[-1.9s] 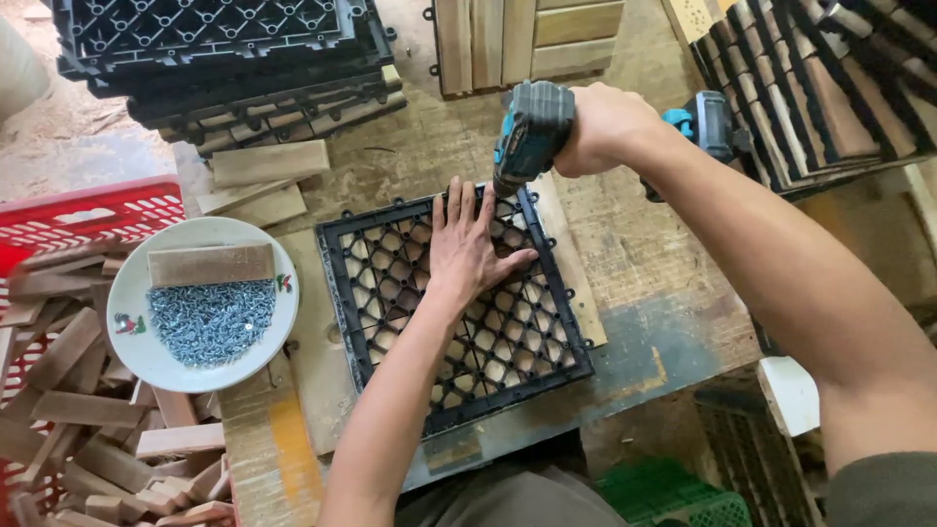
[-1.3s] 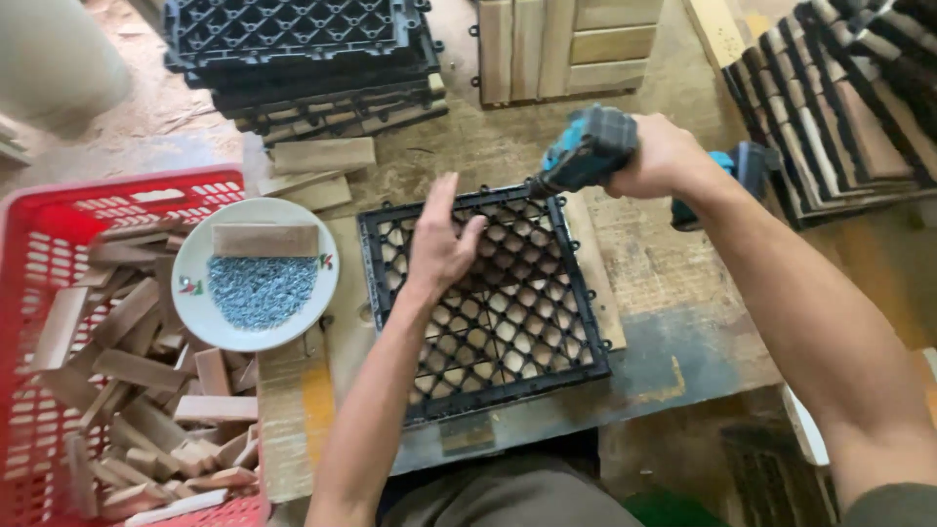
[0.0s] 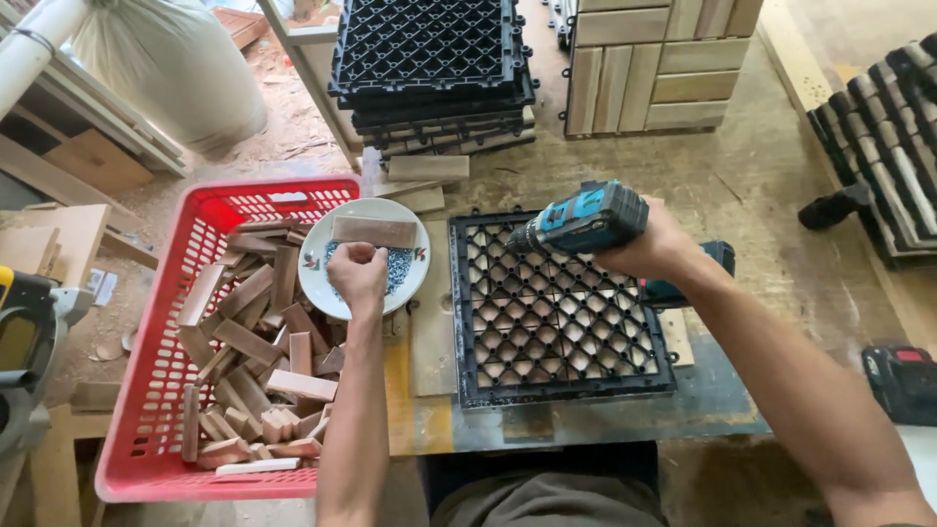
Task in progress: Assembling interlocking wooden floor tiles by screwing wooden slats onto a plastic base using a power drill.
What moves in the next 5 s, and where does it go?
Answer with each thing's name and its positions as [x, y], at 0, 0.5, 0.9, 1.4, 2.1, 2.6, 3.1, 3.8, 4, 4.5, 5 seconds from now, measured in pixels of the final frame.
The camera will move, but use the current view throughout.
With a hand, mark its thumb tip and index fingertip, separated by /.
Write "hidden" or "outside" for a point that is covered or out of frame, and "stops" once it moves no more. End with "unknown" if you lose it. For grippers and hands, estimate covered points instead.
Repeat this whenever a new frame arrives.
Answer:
teal and black cordless drill: [591, 220] [635, 231] [642, 234] [660, 208] [618, 165] [596, 156] [591, 161] [644, 184] [609, 207] [600, 235] [611, 257]
small silver screw: hidden [507, 242] [518, 244] [550, 224] hidden hidden hidden hidden hidden hidden hidden
left hand: [379, 253]/[371, 251] [495, 234]/[505, 243] [513, 236]/[522, 248] [544, 226]/[526, 210] [578, 271]/[539, 212] [577, 271]/[538, 214] [578, 274]/[539, 215] [357, 258]/[354, 248] [357, 273]/[356, 267] [359, 253]/[357, 258] [378, 251]/[379, 256]
right hand: [590, 252]/[601, 235] [620, 263]/[626, 240] [630, 270]/[641, 244] [649, 248]/[663, 226] [620, 209]/[631, 181] [616, 192]/[623, 165] [615, 186]/[616, 168] [636, 228]/[646, 208] [612, 243]/[620, 226] [601, 269]/[612, 254] [602, 289]/[616, 272]

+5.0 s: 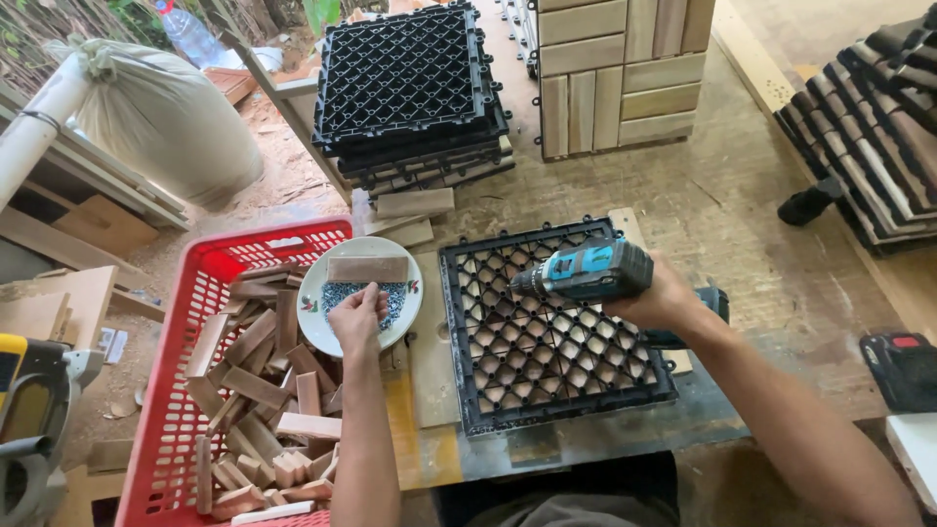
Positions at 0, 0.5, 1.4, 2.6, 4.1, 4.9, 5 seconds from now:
teal and black cordless drill: [597, 272] [581, 282] [601, 292] [563, 193] [532, 190] [603, 270] [598, 265]
small silver screw: hidden [451, 283] [490, 277] hidden hidden hidden hidden
left hand: [375, 286]/[377, 291] [441, 270]/[450, 284] [480, 266]/[491, 279] [551, 292]/[532, 292] [552, 292]/[533, 293] [465, 255]/[480, 268] [467, 256]/[480, 269]
right hand: [591, 304]/[604, 287] [572, 314]/[576, 299] [599, 317]/[613, 315] [572, 227]/[582, 197] [559, 201]/[562, 190] [591, 298]/[601, 285] [591, 291]/[597, 286]

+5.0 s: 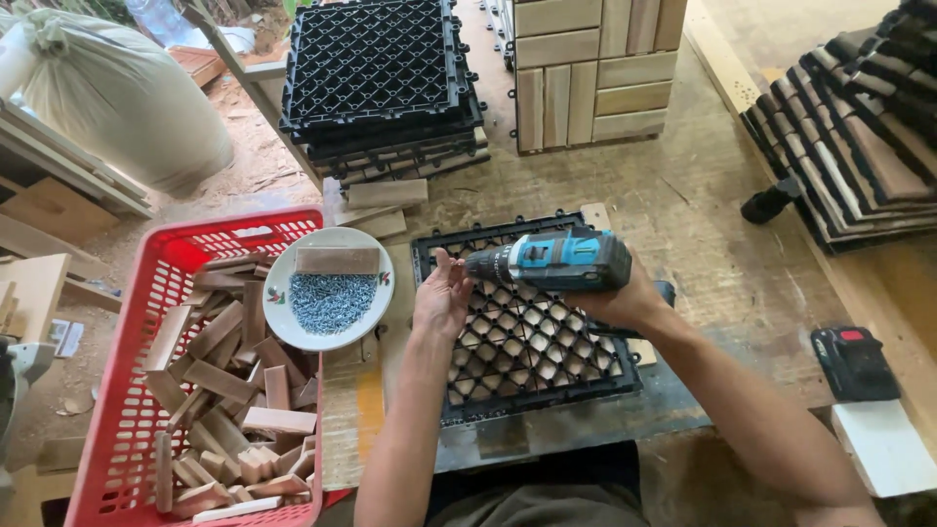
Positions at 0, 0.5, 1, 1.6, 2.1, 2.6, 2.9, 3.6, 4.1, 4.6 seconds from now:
teal and black cordless drill: [568, 261] [555, 275] [550, 210] [508, 185] [486, 181] [478, 187] [497, 201] [600, 266] [607, 279] [614, 284]
left hand: [440, 249]/[453, 263] [436, 254]/[453, 271] [498, 283]/[471, 255] [510, 290]/[486, 262] [511, 289]/[486, 262] [511, 292]/[485, 262] [489, 283]/[476, 258] [336, 284]/[338, 284] [466, 277]/[473, 280] [480, 284]/[484, 287]
right hand: [561, 286]/[567, 281] [552, 291]/[564, 296] [548, 245]/[566, 225] [521, 222]/[530, 192] [496, 202]/[510, 184] [499, 201]/[506, 190] [518, 220]/[525, 202] [592, 307]/[603, 277] [575, 316]/[598, 300] [582, 318]/[597, 302]

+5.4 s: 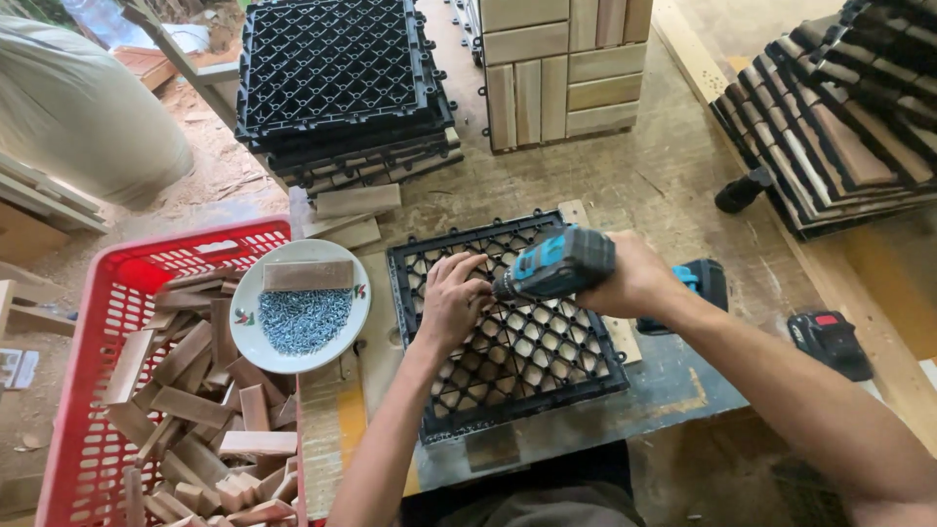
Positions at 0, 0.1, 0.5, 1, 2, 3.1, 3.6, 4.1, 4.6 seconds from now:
teal and black cordless drill: [564, 263] [540, 258] [508, 236] [502, 235] [603, 234] [611, 303] [611, 307] [612, 315] [666, 240]
small silver screw: hidden hidden hidden hidden hidden [471, 301] [477, 311] [491, 301] [550, 258]
left hand: [495, 297]/[489, 290] [486, 286]/[482, 284] [482, 306]/[480, 270] [486, 336]/[466, 273] [308, 307]/[306, 313] [463, 293]/[461, 289] [472, 305]/[470, 298] [486, 290]/[485, 290] [503, 287]/[498, 282]
right hand: [567, 300]/[582, 280] [554, 295]/[567, 279] [529, 267]/[536, 244] [526, 253]/[530, 237] [585, 273]/[596, 243] [596, 335]/[611, 322] [596, 338]/[614, 334] [597, 335]/[613, 343] [647, 286]/[663, 250]

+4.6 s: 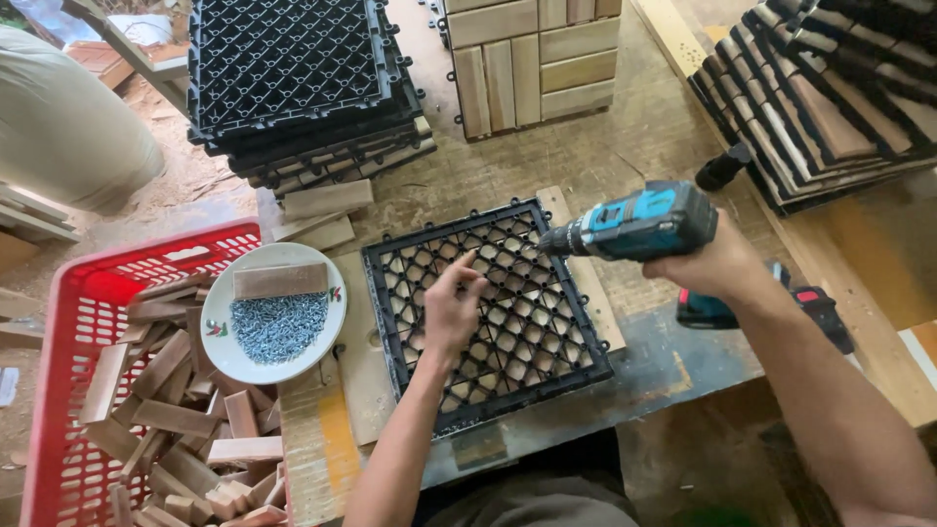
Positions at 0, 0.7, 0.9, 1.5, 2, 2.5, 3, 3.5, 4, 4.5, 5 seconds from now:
teal and black cordless drill: [647, 224] [612, 195] [604, 193] [590, 193] [609, 220] [596, 269] [619, 255] [639, 221] [619, 222] [608, 226] [656, 259]
left hand: [484, 279]/[480, 274] [542, 308]/[524, 303] [543, 308]/[526, 303] [543, 309]/[525, 305] [498, 273]/[496, 268] [472, 272]/[477, 277] [500, 284]/[502, 260] [560, 339]/[553, 300] [566, 349]/[555, 299] [567, 351]/[554, 301] [297, 314]/[284, 304]
right hand: [628, 272]/[644, 234] [618, 238]/[630, 209] [616, 230]/[631, 205] [610, 225]/[625, 198] [624, 254]/[639, 235] [584, 309]/[598, 294] [603, 290]/[614, 270] [643, 269]/[653, 238] [630, 260]/[648, 232] [627, 256]/[638, 231] [653, 303]/[662, 248]

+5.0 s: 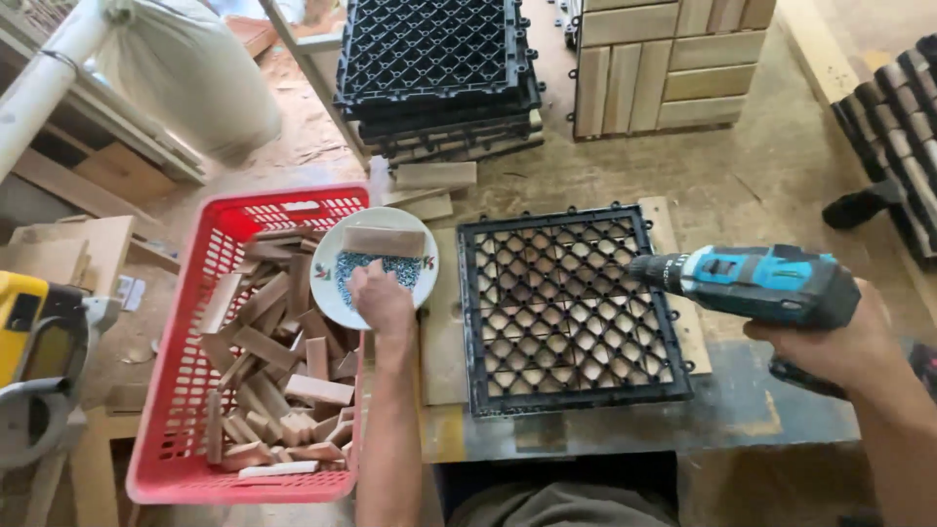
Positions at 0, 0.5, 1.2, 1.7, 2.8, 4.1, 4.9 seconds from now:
teal and black cordless drill: [764, 285] [704, 317] [703, 344] [700, 342] [676, 260] [738, 299] [694, 339]
left hand: [390, 276]/[381, 266] [379, 270]/[380, 272] [545, 285]/[554, 297] [555, 284]/[562, 299] [587, 334]/[569, 293] [381, 288]/[378, 287] [520, 301]/[524, 297]
right hand: [753, 331]/[773, 276] [690, 362]/[706, 299] [682, 367]/[699, 333] [669, 352]/[685, 325] [679, 297]/[697, 276] [719, 328]/[739, 317] [661, 350]/[680, 328]

